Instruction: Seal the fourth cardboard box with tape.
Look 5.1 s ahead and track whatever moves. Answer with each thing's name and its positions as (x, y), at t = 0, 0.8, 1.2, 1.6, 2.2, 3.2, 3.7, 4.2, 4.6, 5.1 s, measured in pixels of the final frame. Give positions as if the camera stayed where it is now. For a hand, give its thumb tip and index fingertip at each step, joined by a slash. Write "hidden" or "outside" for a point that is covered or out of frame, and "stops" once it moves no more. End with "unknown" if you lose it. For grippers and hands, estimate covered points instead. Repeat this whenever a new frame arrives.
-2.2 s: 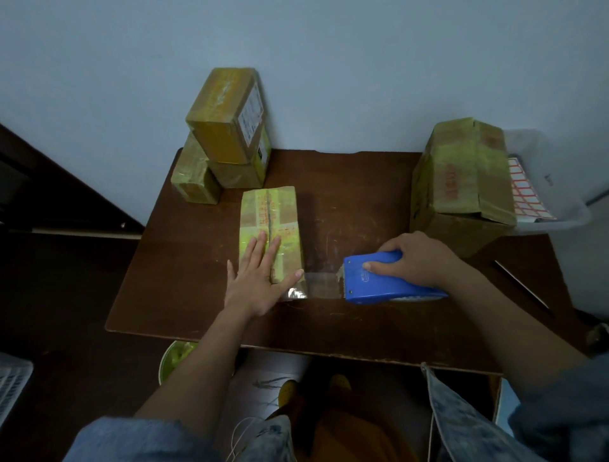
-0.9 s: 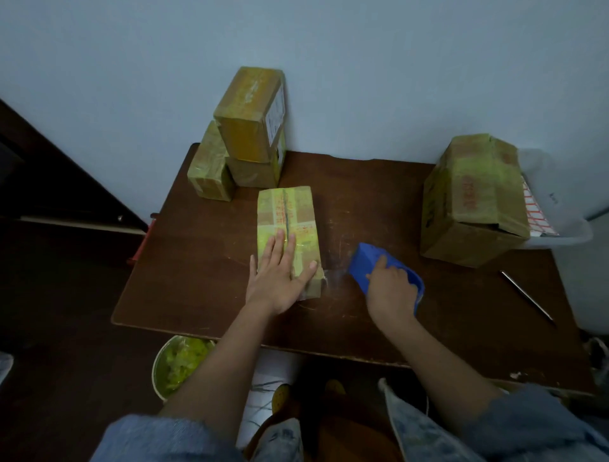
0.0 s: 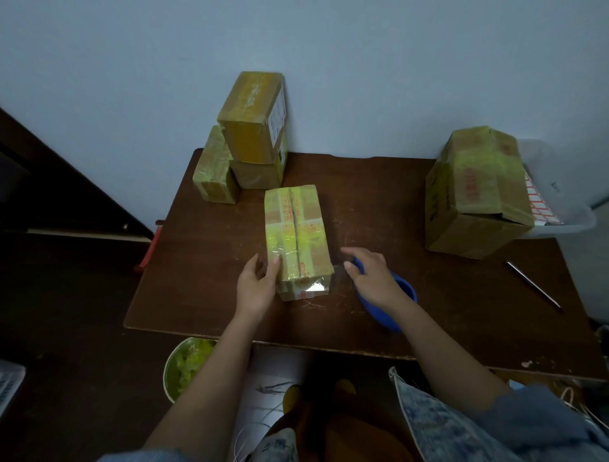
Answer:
left hand: (277, 256)/(256, 251) (321, 258)/(321, 232) (316, 259)/(316, 233) (312, 259)/(297, 223) (305, 263)/(270, 227) (305, 263)/(270, 227) (302, 261)/(271, 229) (278, 267)/(264, 249) (280, 277)/(273, 249) (288, 284)/(281, 259)
right hand: (347, 262)/(340, 247) (365, 260)/(367, 256) (342, 268)/(340, 275) (339, 264)/(336, 270) (334, 264)/(330, 271) (330, 272)/(326, 277) (329, 272)/(339, 268) (320, 256)/(315, 261) (332, 256)/(337, 242) (295, 279)/(314, 239)

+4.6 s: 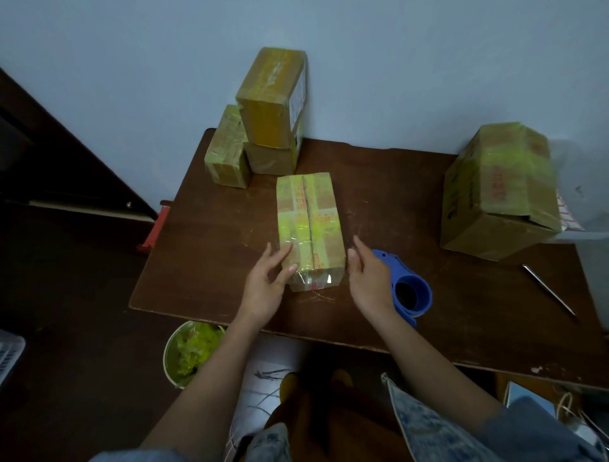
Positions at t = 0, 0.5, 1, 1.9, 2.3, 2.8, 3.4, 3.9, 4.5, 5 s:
left hand: (294, 267)/(288, 238) (301, 275)/(295, 249) (303, 276)/(296, 250) (261, 222)/(261, 211) (277, 229)/(273, 216) (282, 238)/(276, 220) (292, 246)/(277, 222) (304, 274)/(278, 230) (292, 279)/(278, 234) (282, 243)/(286, 233)
right hand: (348, 250)/(353, 235) (309, 271)/(330, 230) (311, 273)/(327, 237) (366, 217)/(352, 213) (340, 219)/(334, 219) (334, 236)/(327, 226) (332, 242)/(327, 235) (307, 271)/(338, 234) (338, 274)/(341, 235) (326, 234)/(336, 223)

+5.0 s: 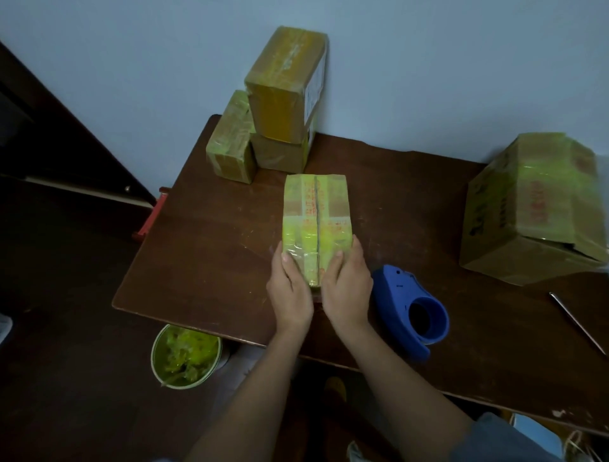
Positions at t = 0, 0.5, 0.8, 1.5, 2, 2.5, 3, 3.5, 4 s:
small cardboard box with yellow tape and red print: (317, 233) (317, 231) (320, 234) (319, 234) (320, 252) (317, 260) (303, 246) (307, 235) (313, 233)
left hand: (285, 252)/(291, 240) (283, 253)/(281, 236) (278, 241)/(278, 230) (302, 236)/(299, 246) (303, 257)/(295, 255) (280, 238)/(262, 265) (279, 242)/(249, 243) (289, 250)/(275, 217) (291, 242)/(278, 214)
right hand: (337, 247)/(348, 233) (346, 248)/(349, 234) (359, 231)/(350, 239) (349, 233)/(345, 239) (349, 254)/(350, 260) (361, 227)/(374, 216) (350, 242)/(357, 221) (330, 258)/(342, 243) (343, 253)/(343, 247)

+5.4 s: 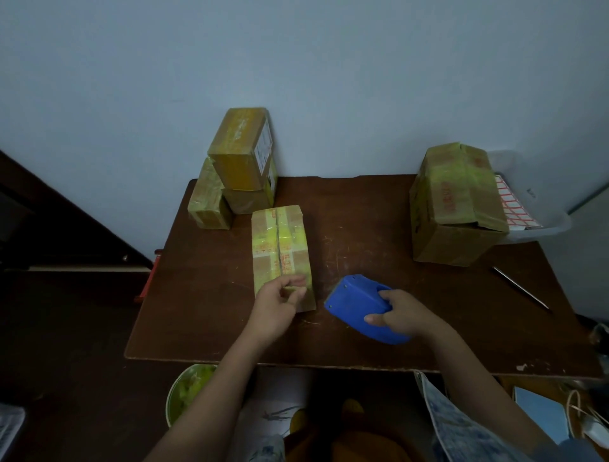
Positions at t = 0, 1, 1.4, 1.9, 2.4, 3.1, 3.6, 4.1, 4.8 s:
blue tape dispenser: (366, 309) (354, 335) (351, 341) (333, 330) (348, 337) (356, 296) (342, 290) stops
left hand: (302, 288)/(309, 275) (305, 307)/(314, 294) (300, 302)/(302, 309) (280, 289)/(283, 299) (235, 279)/(238, 290) (247, 286)/(253, 300) (242, 287)/(248, 298) (242, 290)/(248, 301) (256, 292)/(255, 288)
right hand: (363, 316)/(365, 305) (359, 337)/(350, 325) (340, 323)/(347, 330) (319, 305)/(328, 323) (330, 318)/(353, 332) (331, 295)/(360, 283) (319, 290)/(352, 278) (316, 289)/(348, 277) (322, 293)/(347, 284)

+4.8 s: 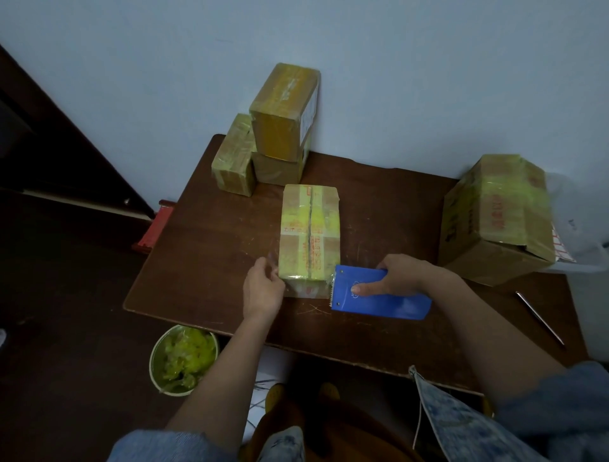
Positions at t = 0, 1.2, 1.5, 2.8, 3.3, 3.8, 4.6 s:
blue tape dispenser: (380, 293) (399, 289) (400, 292) (392, 284) (384, 294) (392, 300) (392, 300)
left hand: (275, 270)/(275, 266) (330, 258)/(325, 229) (332, 259)/(326, 229) (332, 260)/(321, 229) (300, 249)/(295, 219) (284, 262)/(273, 246) (304, 272)/(297, 248)
right hand: (352, 289)/(373, 282) (381, 281)/(395, 290) (387, 284)/(399, 291) (375, 263)/(399, 277) (378, 288)/(398, 284) (334, 262)/(341, 247) (312, 255)/(316, 250)

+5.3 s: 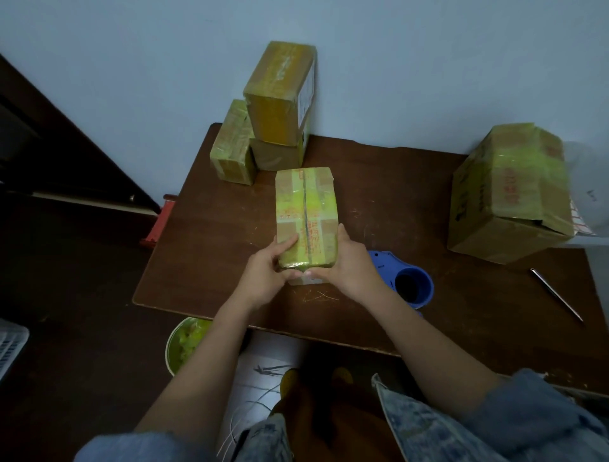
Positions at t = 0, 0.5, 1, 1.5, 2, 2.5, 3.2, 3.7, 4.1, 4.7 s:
left hand: (304, 278)/(300, 233) (304, 270)/(298, 237) (292, 274)/(298, 234) (268, 234)/(263, 220) (278, 239)/(275, 225) (290, 245)/(281, 227) (294, 236)/(282, 216) (301, 278)/(283, 219) (296, 272)/(285, 225) (297, 220)/(276, 210)
right hand: (303, 273)/(332, 227) (309, 269)/(337, 232) (330, 270)/(341, 226) (355, 219)/(359, 210) (347, 234)/(345, 219) (338, 234)/(343, 218) (312, 226)/(341, 208) (314, 260)/(340, 221) (318, 263)/(329, 235) (312, 223)/(339, 204)

